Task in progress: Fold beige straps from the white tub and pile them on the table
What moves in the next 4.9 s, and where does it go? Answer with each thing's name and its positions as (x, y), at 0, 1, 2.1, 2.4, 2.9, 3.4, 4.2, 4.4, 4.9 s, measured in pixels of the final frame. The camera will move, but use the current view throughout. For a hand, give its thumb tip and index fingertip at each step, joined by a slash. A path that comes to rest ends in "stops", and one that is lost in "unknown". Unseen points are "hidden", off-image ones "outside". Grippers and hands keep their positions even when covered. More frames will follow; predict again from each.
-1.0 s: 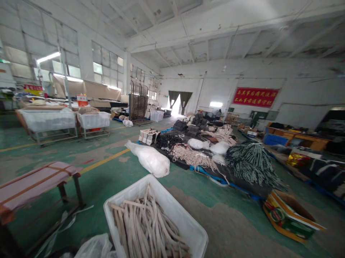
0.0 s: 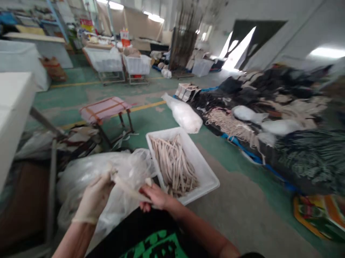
beige strap: (131, 191) (134, 188) (143, 187) (146, 173) (157, 171) (147, 174) (133, 184) (134, 192) (135, 190)
clear plastic sleeve: (112, 172) (119, 178) (132, 173) (136, 159) (151, 156) (140, 150) (120, 167) (121, 168) (128, 174)
left hand: (111, 175)/(111, 178) (118, 175)/(122, 175) (134, 179)/(138, 181) (148, 176)/(150, 182) (157, 171)/(159, 175) (144, 157)/(144, 156) (126, 174)/(129, 174) (127, 177)/(130, 177) (129, 176)/(132, 175)
right hand: (140, 184)/(139, 202) (139, 194)/(142, 203) (142, 189)/(142, 197) (151, 184)/(149, 193) (157, 182)/(153, 190) (150, 184)/(147, 192) (135, 190)/(134, 200) (138, 198)/(138, 209) (139, 197)/(140, 208)

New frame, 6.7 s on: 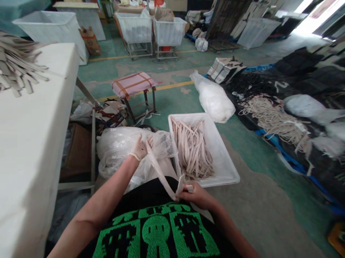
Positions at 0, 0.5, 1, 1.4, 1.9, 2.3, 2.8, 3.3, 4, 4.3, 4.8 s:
beige strap: (166, 185) (165, 167) (159, 159) (180, 165) (238, 150) (204, 155) (178, 165) (160, 171) (172, 125) (172, 117) (171, 118)
clear plastic sleeve: (153, 158) (158, 149) (167, 153) (163, 170) hidden hidden hidden hidden hidden hidden hidden
clear plastic sleeve: hidden hidden hidden hidden hidden hidden hidden (141, 164) (155, 130) (154, 134) (157, 132)
left hand: (142, 134)/(150, 134) (154, 142)/(160, 143) (166, 156)/(168, 158) (173, 173)/(170, 179) (121, 160)/(123, 158) (128, 170)/(126, 169) (125, 162)/(126, 163) (141, 167)/(142, 169) (148, 170)/(148, 170) (149, 179)/(150, 177) (148, 178)/(150, 180)
right hand: (177, 194)/(177, 199) (165, 168)/(164, 172) (167, 160)/(167, 156) (182, 163)/(181, 165) (233, 137)/(234, 130) (195, 150)/(191, 149) (167, 166)/(163, 169) (142, 161)/(144, 168) (153, 111)/(159, 117) (156, 100)/(161, 108) (160, 99)/(159, 106)

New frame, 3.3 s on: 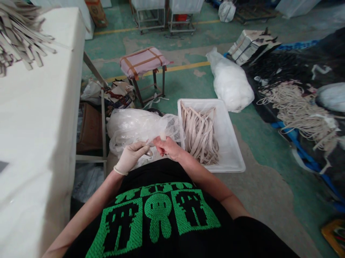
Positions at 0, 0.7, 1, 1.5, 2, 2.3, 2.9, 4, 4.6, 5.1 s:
beige strap: (168, 152) (185, 106) (186, 98) (184, 100) (170, 129) (167, 121) (170, 126) (177, 133) (176, 125) (173, 127)
clear plastic sleeve: (150, 144) (166, 111) (165, 115) (168, 113) (166, 133) (164, 134) (152, 133) (163, 122) (159, 108) (161, 117)
left hand: (150, 147)/(151, 149) (156, 150)/(156, 151) (157, 159)/(158, 157) (157, 157)/(158, 159) (162, 144)/(163, 141) (164, 144)/(164, 141) (148, 128)/(149, 131) (170, 131)/(172, 134) (172, 129)/(173, 134) (165, 125)/(165, 128)
right hand: (151, 141)/(153, 148) (166, 89)/(171, 97) (170, 76)/(174, 86) (174, 76)/(172, 85) (168, 104)/(161, 109) (160, 118)/(159, 117) (169, 139)/(170, 143) (176, 146)/(177, 150) (172, 138)/(173, 142) (168, 139)/(171, 142)

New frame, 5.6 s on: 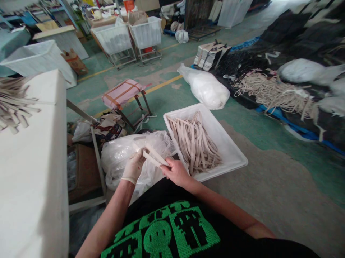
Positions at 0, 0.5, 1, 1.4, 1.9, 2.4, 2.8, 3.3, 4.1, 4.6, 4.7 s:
beige strap: (158, 158) (159, 155) (165, 159) (165, 161) (161, 168) (167, 165) (172, 171) (164, 158) (187, 145) (224, 119) (234, 120)
clear plastic sleeve: (143, 145) (146, 146) (151, 151) (145, 149) (163, 154) (162, 156) (145, 153) (159, 150) (172, 164) hidden hidden
left hand: (146, 151)/(147, 152) (148, 151)/(150, 151) (159, 153)/(161, 154) (152, 150)/(153, 151) (159, 159)/(161, 161) (153, 146)/(163, 148) (122, 131)/(124, 128) (160, 156)/(168, 157) (176, 172)/(175, 177) (120, 166)/(124, 165) (116, 174)/(118, 174)
right hand: (160, 165)/(164, 169) (161, 165)/(165, 168) (166, 166)/(169, 172) (167, 168)/(171, 172) (167, 158)/(162, 155) (169, 174)/(170, 175) (194, 180)/(195, 181) (161, 152)/(164, 152) (187, 142)/(190, 143) (221, 112)/(218, 109) (221, 111)/(216, 108)

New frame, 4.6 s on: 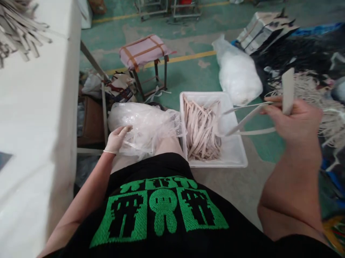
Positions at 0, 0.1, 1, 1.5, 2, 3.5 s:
beige strap: (264, 115) (275, 119) (164, 118) (168, 121) (169, 129) (163, 145)
clear plastic sleeve: hidden hidden hidden hidden (154, 136) (140, 134)
left hand: (129, 128)/(131, 128) (122, 135)/(124, 136) (144, 130)/(146, 129) (140, 121)/(141, 118) (157, 141)/(163, 137) (148, 128)/(147, 132)
right hand: (265, 105)/(263, 100) (264, 104)/(260, 98) (160, 128)/(156, 133) (159, 137)/(160, 141) (157, 139)/(160, 147) (156, 154)/(158, 166)

